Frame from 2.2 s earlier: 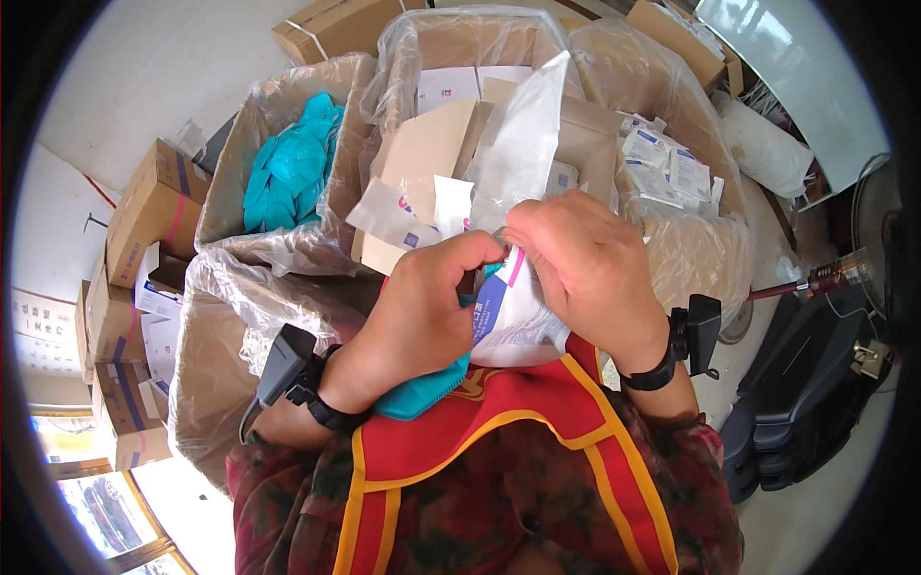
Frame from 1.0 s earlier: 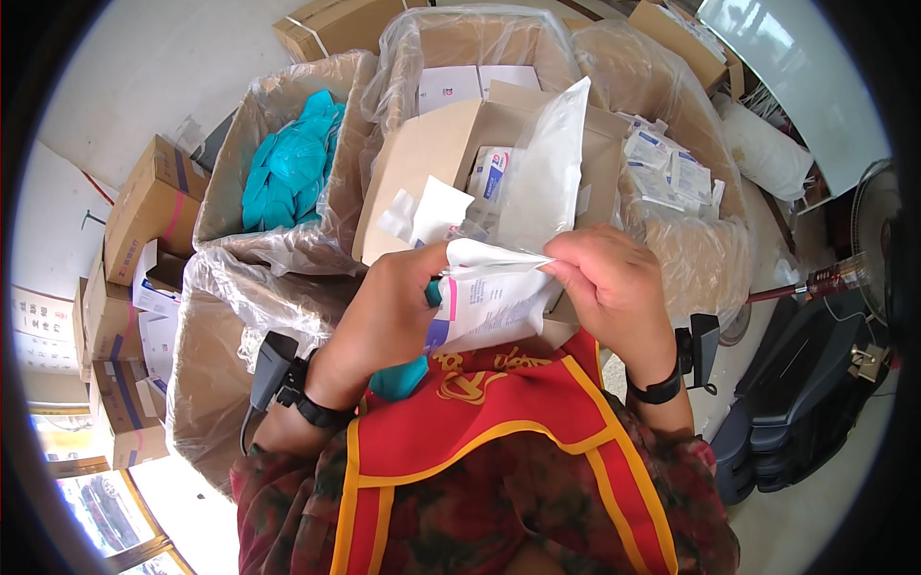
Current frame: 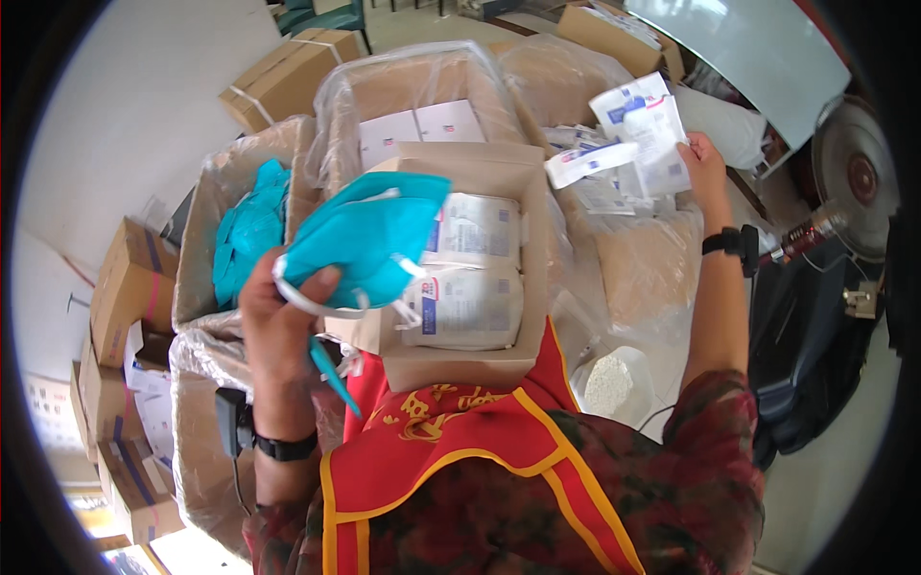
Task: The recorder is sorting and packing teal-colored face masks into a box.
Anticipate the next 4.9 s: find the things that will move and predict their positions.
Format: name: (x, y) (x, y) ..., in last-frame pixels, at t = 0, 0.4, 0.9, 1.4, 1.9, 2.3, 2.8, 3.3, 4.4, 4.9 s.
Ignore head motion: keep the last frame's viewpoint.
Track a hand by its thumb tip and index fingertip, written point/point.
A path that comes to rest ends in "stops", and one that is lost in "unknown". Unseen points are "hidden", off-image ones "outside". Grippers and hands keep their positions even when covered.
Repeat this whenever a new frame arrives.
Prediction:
stack of teal face masks: (331, 374) (363, 363) (353, 374) (367, 385) (375, 411) (376, 410) (356, 385) (419, 266) (413, 276) (385, 291)
teal face mask: (367, 237) (420, 235) (513, 171) (450, 291) (437, 275) (435, 287) (546, 175) hidden hidden hidden
teal face mask: hidden hidden (376, 248) (383, 266) hidden hidden hidden hidden hidden hidden
white mask wrapper: (643, 132) (591, 173) hidden hidden hidden hidden hidden hidden hidden hidden
left hand: (328, 275)/(315, 260) (389, 261)/(374, 240) (355, 266)/(337, 247) (389, 288)/(374, 266) (398, 321)/(391, 277) (413, 313)/(402, 285) (371, 271)/(372, 269) (302, 164)/(341, 161) (313, 209)/(359, 215) (296, 184)/(340, 234)
right hand: (674, 147)/(678, 136) (578, 150)/(564, 139) (576, 170)/(568, 170) (515, 237)/(502, 200) (511, 220)/(497, 192) (491, 245)/(485, 212) (592, 189)/(590, 184) (479, 284)/(488, 271) (452, 305)/(456, 265) (434, 341)/(433, 305)

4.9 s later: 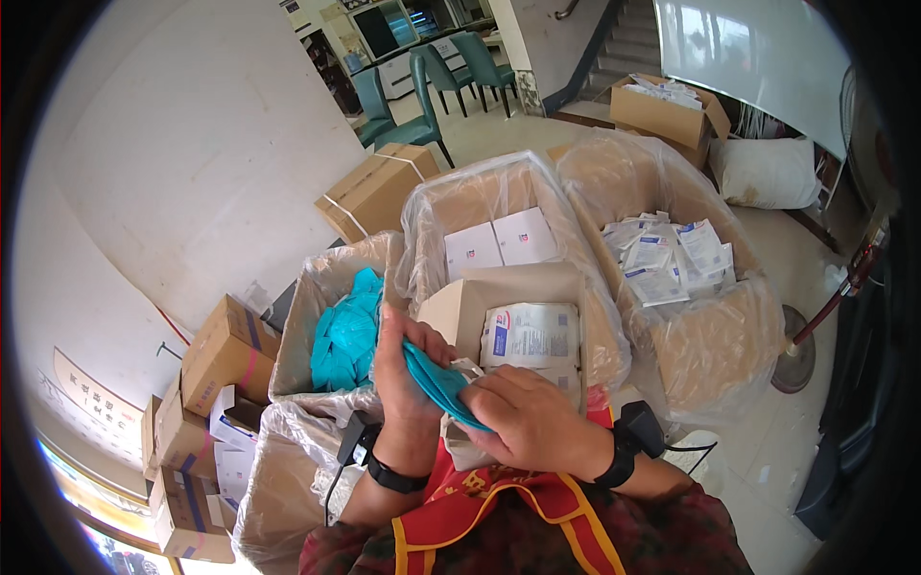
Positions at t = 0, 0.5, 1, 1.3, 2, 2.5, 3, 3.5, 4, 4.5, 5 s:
stack of teal face masks: (440, 385) (468, 410) (296, 416) (315, 440) (406, 431) (445, 443) (441, 417) (436, 453) (446, 470) (364, 442) (386, 433)
white mask wrapper: (530, 335) (530, 335) (530, 335) (530, 335) (530, 353) (489, 395) (486, 397) (511, 405) (492, 423) (561, 372) (551, 356)
teal face mask: hidden hidden hidden hidden hidden hidden (472, 395) (438, 381) (409, 368) (384, 356) hidden
left hand: (378, 305)/(410, 343) (368, 306)/(416, 352) (238, 319)/(262, 362) (256, 347)/(275, 385) (389, 349)/(396, 380) (465, 374)/(468, 371) (425, 336)/(432, 347) (467, 397)/(474, 379) (475, 419)/(487, 398) (352, 384)/(345, 364) (330, 364)/(363, 391)
right hand: (477, 425)/(473, 398) (487, 423)/(478, 356) (507, 435)/(504, 427) (518, 332)/(521, 330) (522, 346)/(512, 321) (485, 390)/(489, 373) (489, 435)/(480, 428) (501, 372)/(512, 363) (485, 405)/(471, 395) (543, 315)/(548, 312) (526, 322)/(529, 312)

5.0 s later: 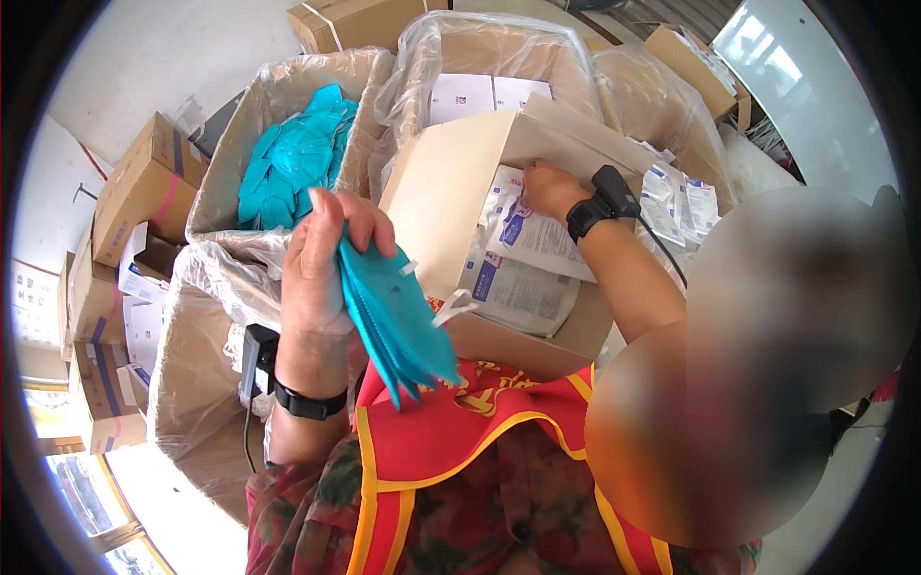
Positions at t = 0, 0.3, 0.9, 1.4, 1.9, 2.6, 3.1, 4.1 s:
stack of teal face masks: (394, 316) (419, 297) (454, 341) (476, 359) (437, 287) (457, 385) (447, 392) (439, 389)
white mask wrapper: (507, 194) (509, 198) (637, 376) (658, 431) (663, 375) (662, 417) (600, 421) (604, 408)
left hand: (319, 188)/(358, 240) (361, 167)/(383, 227) (509, 254)/(516, 232) (522, 262)/(518, 263) (453, 173)/(445, 196) (512, 324)/(538, 296) (503, 342)/(514, 323) (491, 337)/(515, 305)
right hand: (529, 193)/(532, 184) (526, 194)/(525, 178) (561, 260)/(567, 251) (568, 289)/(572, 283) (576, 393)/(583, 389) (606, 303)/(614, 305) (561, 340)/(569, 327) (580, 314)/(586, 308)

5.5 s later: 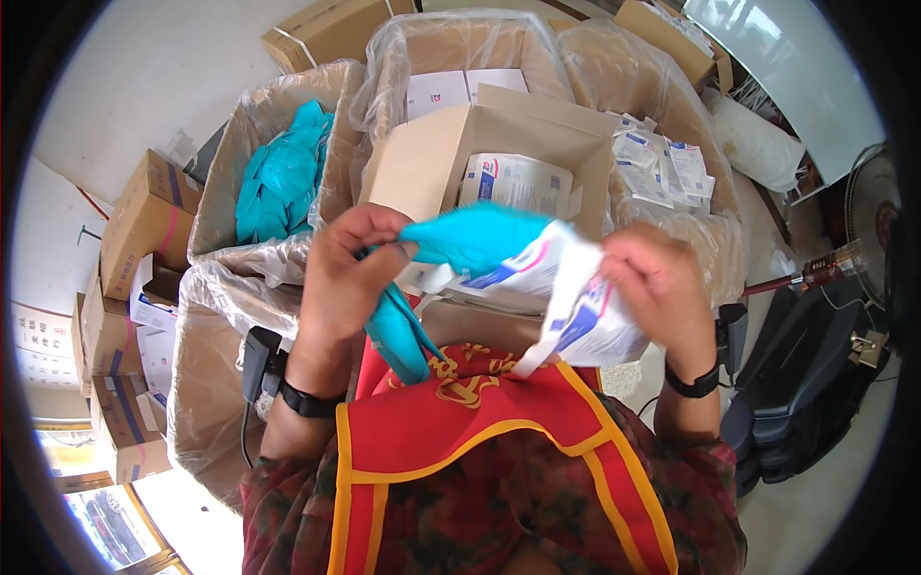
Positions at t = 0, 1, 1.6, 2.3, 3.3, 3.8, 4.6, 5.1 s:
stack of teal face masks: (399, 335) (353, 278) (293, 263) (455, 185) (463, 149) (448, 141) (223, 265) (466, 369)
white mask wrapper: hidden (509, 194) (704, 126) hidden hidden hidden hidden hidden
white mask wrapper: (564, 295) (555, 210) (728, 186) hidden hidden hidden hidden hidden
left hand: (402, 249)/(406, 232) (267, 186)/(293, 215) (209, 163)/(229, 200) (405, 73)/(404, 117) (472, 249)/(460, 146) (478, 213)/(475, 154) (239, 242)/(307, 145) (407, 344)/(455, 311)
right hand: (603, 264)/(610, 260) (520, 156)/(529, 154) (735, 154)/(730, 148) (488, 234)/(497, 100) (554, 197)/(505, 87) (574, 259)/(565, 88) (498, 288)/(488, 278) (521, 293)/(499, 273)

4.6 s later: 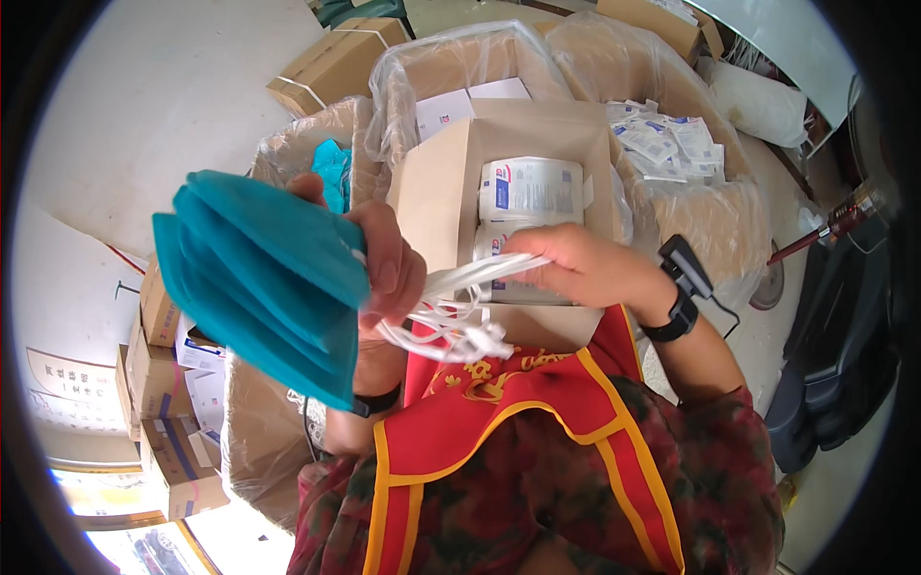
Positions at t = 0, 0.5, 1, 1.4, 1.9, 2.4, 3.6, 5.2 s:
stack of teal face masks: (266, 280) (495, 355) (511, 378) (476, 375) (359, 323) (462, 366) (477, 382) (374, 141)
left hand: (279, 255)/(323, 172) (439, 340)/(476, 302) (443, 363)/(487, 319) (432, 353)/(446, 303) (338, 327)/(324, 288) (418, 349)/(452, 340) (440, 367)/(469, 363) (324, 155)/(396, 144)
right hand: (515, 278)/(506, 271) (536, 279)/(513, 263) (562, 311)/(555, 292) (603, 349)/(613, 329) (726, 287)/(731, 288) (545, 210)/(539, 235) (511, 303)/(500, 284) (522, 187)/(511, 234)

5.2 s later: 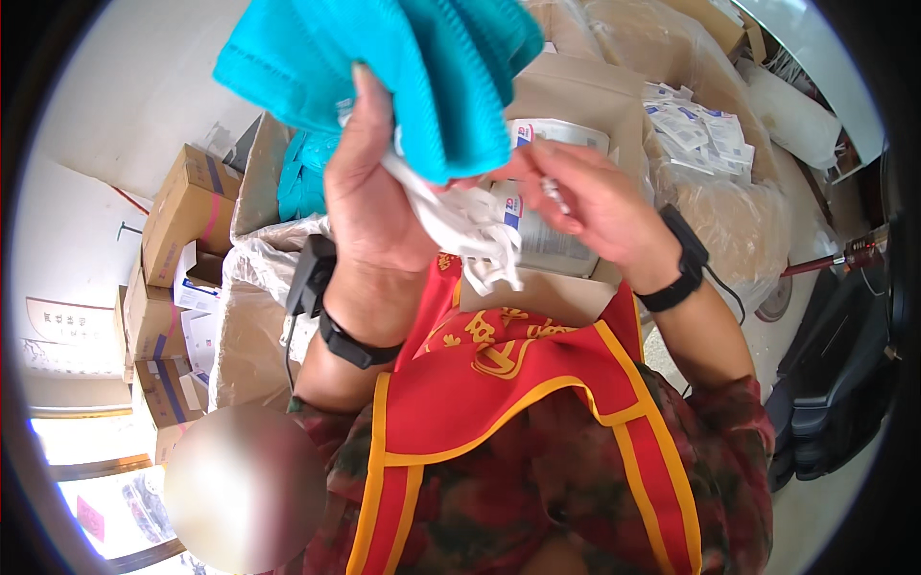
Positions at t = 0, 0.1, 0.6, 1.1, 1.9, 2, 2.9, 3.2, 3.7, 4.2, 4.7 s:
stack of teal face masks: (396, 65) (424, 57) (371, 50) (417, 60) (411, 71) (425, 74) (466, 83) (401, 68) (454, 95) (327, 72) (476, 362)
left hand: (338, 76)/(420, 69) (369, 58)/(448, 65) (344, 55)/(409, 55) (373, 54)/(415, 60) (365, 62)/(425, 64) (372, 56)/(426, 65) (390, 57)/(467, 61) (338, 77)/(400, 63) (388, 68)/(449, 76) (307, 77)/(354, 74) (421, 329)/(456, 279)
right hand: (553, 142)/(535, 190) (515, 158)/(492, 212) (505, 235)/(477, 248) (521, 262)/(494, 265) (524, 250)/(520, 265) (521, 229)/(512, 255) (510, 239)/(480, 245) (514, 267)/(495, 284) (514, 249)/(506, 272) (546, 268)/(547, 289) (616, 352)/(647, 330)

